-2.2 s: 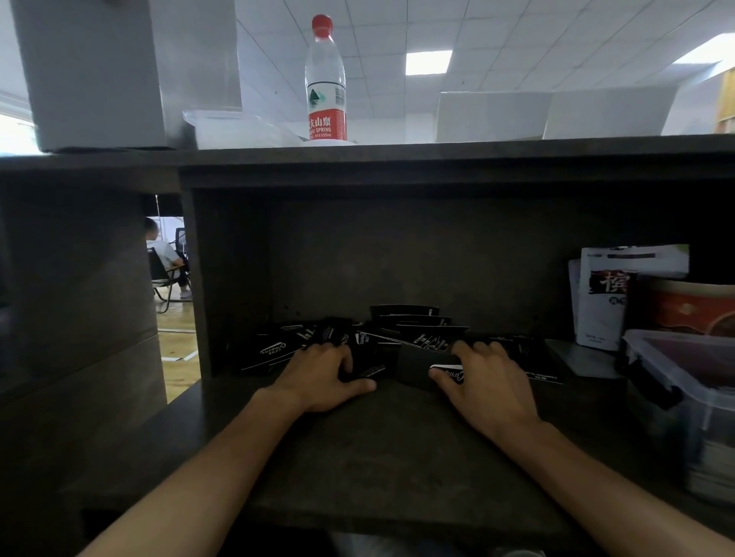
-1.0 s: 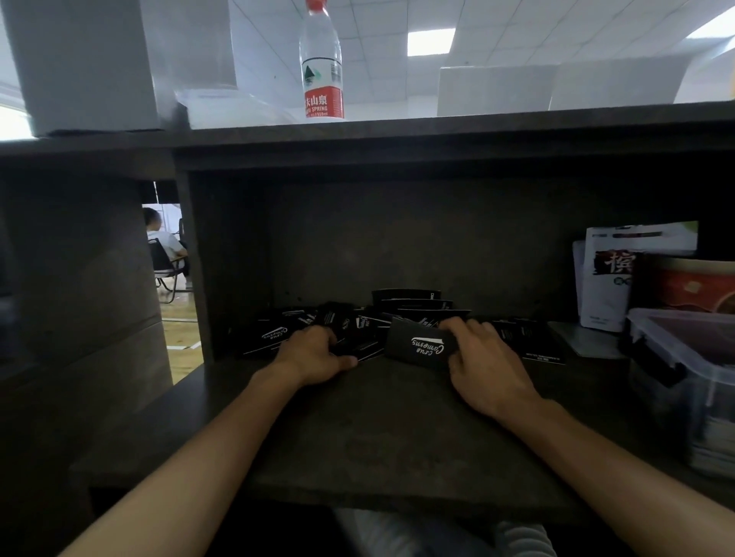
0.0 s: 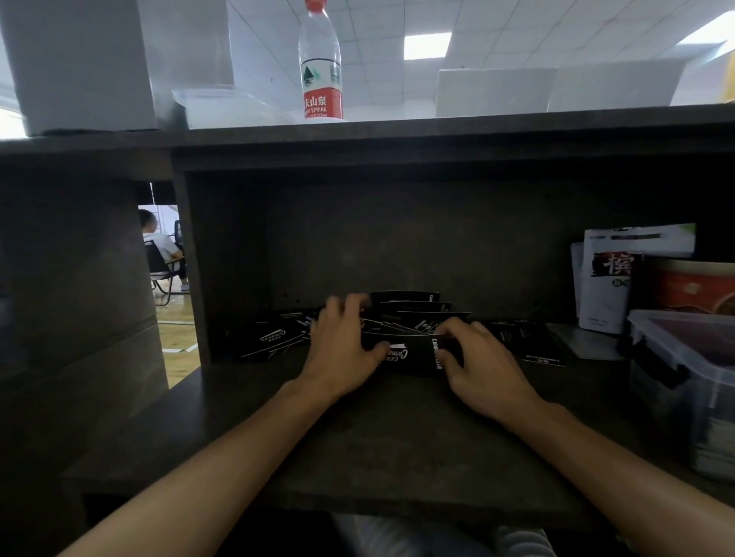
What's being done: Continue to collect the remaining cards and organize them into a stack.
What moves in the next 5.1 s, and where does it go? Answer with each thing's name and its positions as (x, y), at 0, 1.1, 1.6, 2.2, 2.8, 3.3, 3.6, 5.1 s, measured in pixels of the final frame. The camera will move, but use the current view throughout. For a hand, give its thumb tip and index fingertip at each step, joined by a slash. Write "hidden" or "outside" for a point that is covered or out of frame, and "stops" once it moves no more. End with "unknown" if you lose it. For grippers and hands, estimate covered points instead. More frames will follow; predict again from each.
stack of black cards: (408, 354) (419, 350) (420, 351) (419, 350) (411, 350) (365, 346) (347, 356) (341, 356)
black card: hidden (355, 372) (359, 363) (366, 340) hidden hidden hidden hidden
left hand: (384, 343)/(372, 296) (354, 361)/(338, 356) (363, 375)/(333, 352) (359, 328)/(357, 329) (385, 327)/(379, 295) (285, 328)/(282, 320) (273, 351)/(261, 353) (269, 341)/(261, 319)
right hand: (436, 350)/(432, 335) (439, 345)/(432, 323) (441, 347)/(432, 322) (441, 347)/(432, 327) (434, 353)/(420, 331) (377, 341)/(379, 334) (366, 346)/(368, 342) (358, 353)/(358, 332)

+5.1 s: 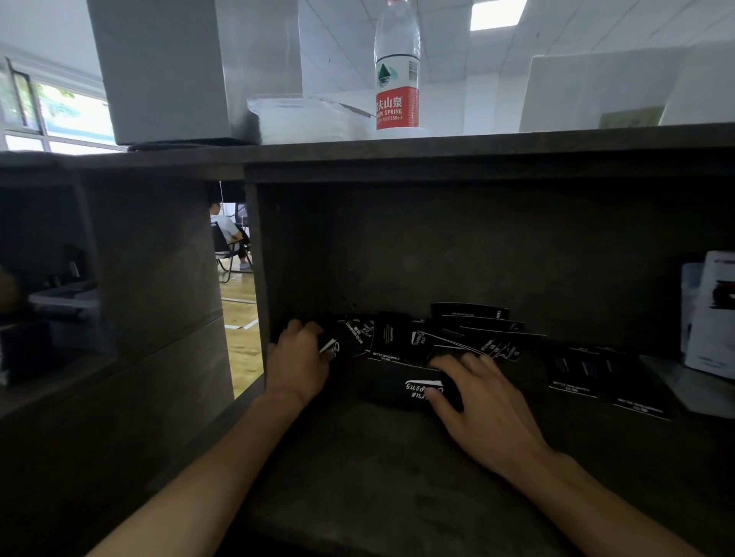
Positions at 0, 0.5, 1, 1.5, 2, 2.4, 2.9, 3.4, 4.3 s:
black card: (328, 348) (390, 365) hidden hidden hidden hidden hidden hidden hidden
black card: hidden hidden (337, 343) (319, 326) (394, 370) hidden hidden hidden hidden
black card: hidden hidden hidden hidden hidden hidden (377, 341) (405, 366) hidden
left hand: (329, 353)/(321, 329) (380, 346)/(407, 363) (338, 344)/(329, 339) (315, 330)/(315, 308) (383, 340)/(406, 363) (370, 347)/(392, 329) (370, 358)/(388, 351) (414, 362)/(414, 375) (373, 349)/(394, 339)
right hand: (425, 385)/(425, 360) (422, 388)/(430, 342) (411, 390)/(414, 371) (406, 388)/(416, 376) (410, 388)/(413, 351) (409, 387)/(414, 365) (410, 385)/(415, 364) (414, 384)/(428, 332) (416, 383)/(418, 356)

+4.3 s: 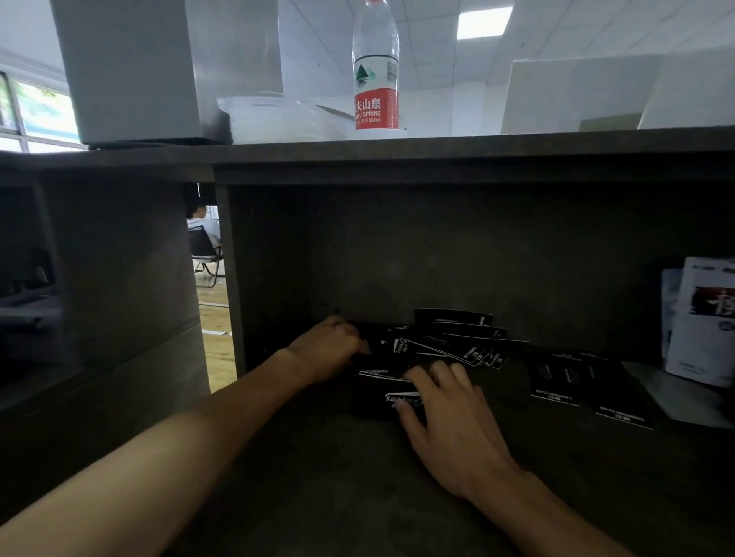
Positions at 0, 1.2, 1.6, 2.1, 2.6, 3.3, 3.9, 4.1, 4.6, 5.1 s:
black card: (370, 347) (389, 367) hidden hidden hidden hidden hidden hidden hidden hidden
black card: hidden hidden (372, 346) (377, 351) (384, 367) hidden hidden hidden hidden hidden
left hand: (353, 358)/(376, 347) (371, 364)/(403, 366) (355, 342)/(374, 325) (353, 357)/(374, 351) (377, 356)/(396, 355) (306, 371)/(305, 345) (312, 376)/(300, 350) (307, 357)/(324, 338) (317, 351)/(326, 339) (320, 363)/(310, 361)
right hand: (394, 394)/(397, 365) (400, 392)/(408, 353) (396, 392)/(406, 370) (395, 390)/(405, 359) (399, 393)/(420, 334) (395, 397)/(403, 369) (395, 395)/(405, 374) (395, 395)/(408, 362) (388, 398)/(400, 367) (385, 395)/(402, 365)

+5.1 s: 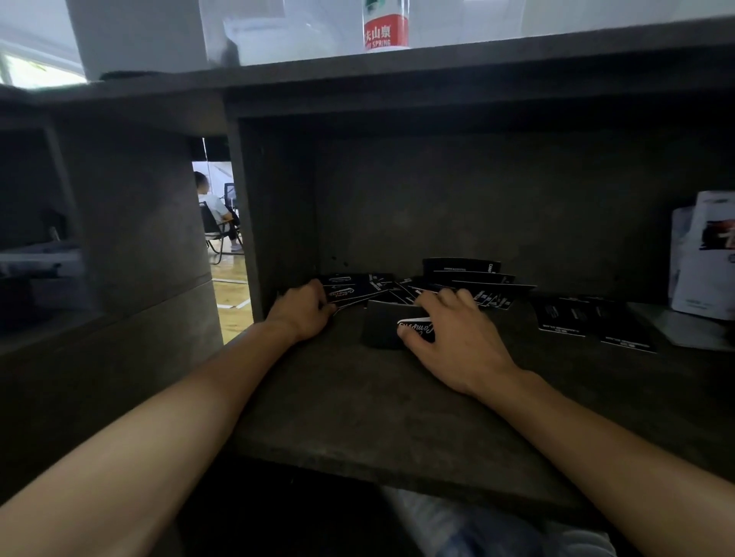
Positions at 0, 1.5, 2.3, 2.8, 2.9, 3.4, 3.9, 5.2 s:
black card: (342, 295) (350, 299) (349, 315) (384, 304) hidden hidden hidden hidden
left hand: (332, 305)/(322, 303) (347, 295)/(336, 281) (349, 309)/(338, 292) (362, 294)/(370, 293) (360, 296)/(369, 293) (360, 312)/(377, 301) (363, 332)/(383, 313) (342, 287)/(332, 290)
right hand: (397, 322)/(412, 298) (396, 319)/(402, 294) (393, 322)/(397, 298) (399, 320)/(408, 279) (399, 320)/(406, 286) (394, 328)/(399, 305) (396, 327)/(402, 305) (391, 325)/(394, 296)

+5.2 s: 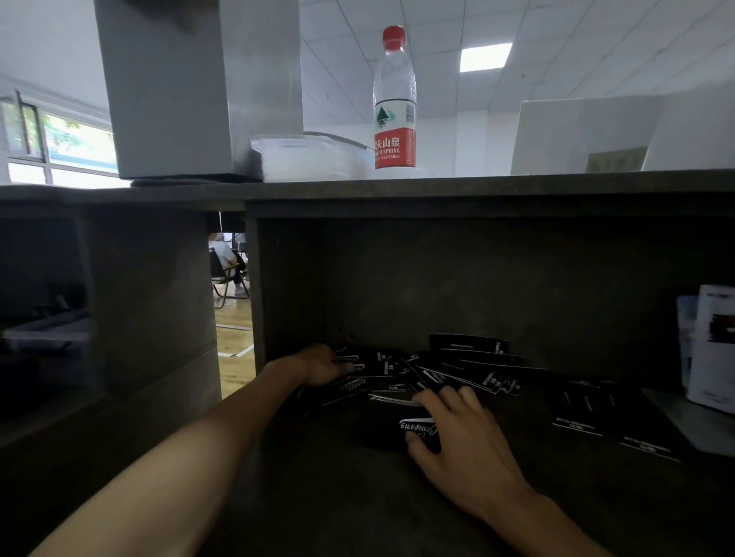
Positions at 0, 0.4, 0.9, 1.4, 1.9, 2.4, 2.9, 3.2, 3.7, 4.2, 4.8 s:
black card: (354, 364) (367, 373) (391, 401) hidden hidden hidden hidden hidden hidden hidden hidden
black card: hidden hidden hidden (377, 383) (394, 394) hidden hidden hidden hidden hidden hidden
black card: hidden hidden hidden hidden hidden (367, 391) (394, 397) hidden hidden hidden hidden
black card: hidden hidden (342, 432) (342, 432) (342, 432) (342, 432) (342, 432) (347, 429) (353, 424) (384, 402) hidden
left hand: (349, 368)/(339, 369) (350, 393)/(345, 365) (365, 404)/(387, 404) (365, 394)/(352, 373) (366, 389)/(384, 385) (356, 407)/(339, 391) (363, 384)/(380, 391) (397, 386)/(407, 387) (355, 426)/(333, 416) (369, 395)/(398, 396) (322, 407)/(308, 403)
right hand: (401, 428)/(404, 393) (402, 427)/(406, 390) (404, 427)/(410, 375) (400, 424)/(404, 399) (408, 418)/(419, 362) (403, 423)/(407, 406) (403, 420)/(416, 368) (401, 422)/(405, 391) (398, 420)/(410, 399) (397, 429)/(417, 362) (396, 428)/(407, 394)

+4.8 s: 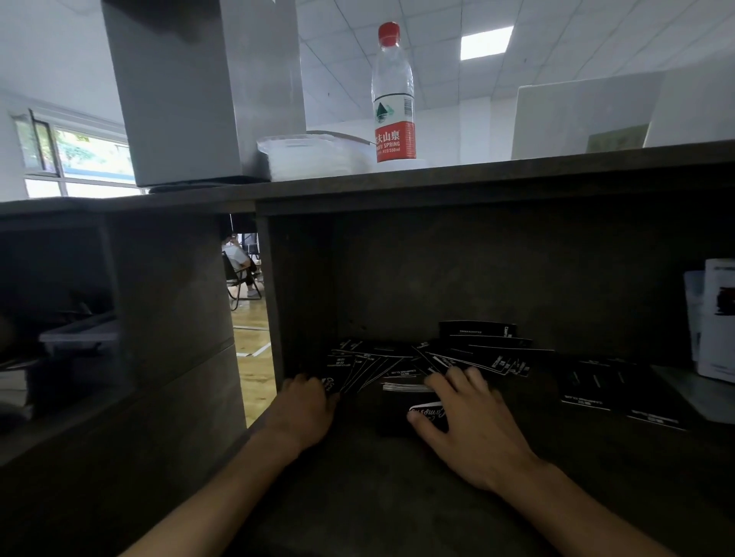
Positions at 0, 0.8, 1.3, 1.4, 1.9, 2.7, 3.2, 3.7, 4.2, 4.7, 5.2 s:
black card: (331, 382) (373, 380) (403, 381) hidden hidden hidden hidden hidden hidden hidden hidden
black card: hidden hidden hidden hidden (352, 373) (401, 380) hidden hidden hidden hidden hidden
black card: hidden hidden hidden hidden hidden (330, 384) (333, 374) (396, 386) hidden hidden hidden
black card: hidden hidden hidden hidden hidden hidden hidden hidden (341, 381) (365, 379) (389, 383)
left hand: (337, 393)/(323, 390) (356, 382)/(366, 358) (400, 357)/(410, 364) (375, 360)/(381, 356) (339, 378)/(333, 366) (384, 356)/(394, 363) (331, 392)/(307, 370) (374, 378)/(404, 384) (344, 391)/(318, 382) (356, 376)/(367, 363) (367, 410)/(396, 404)

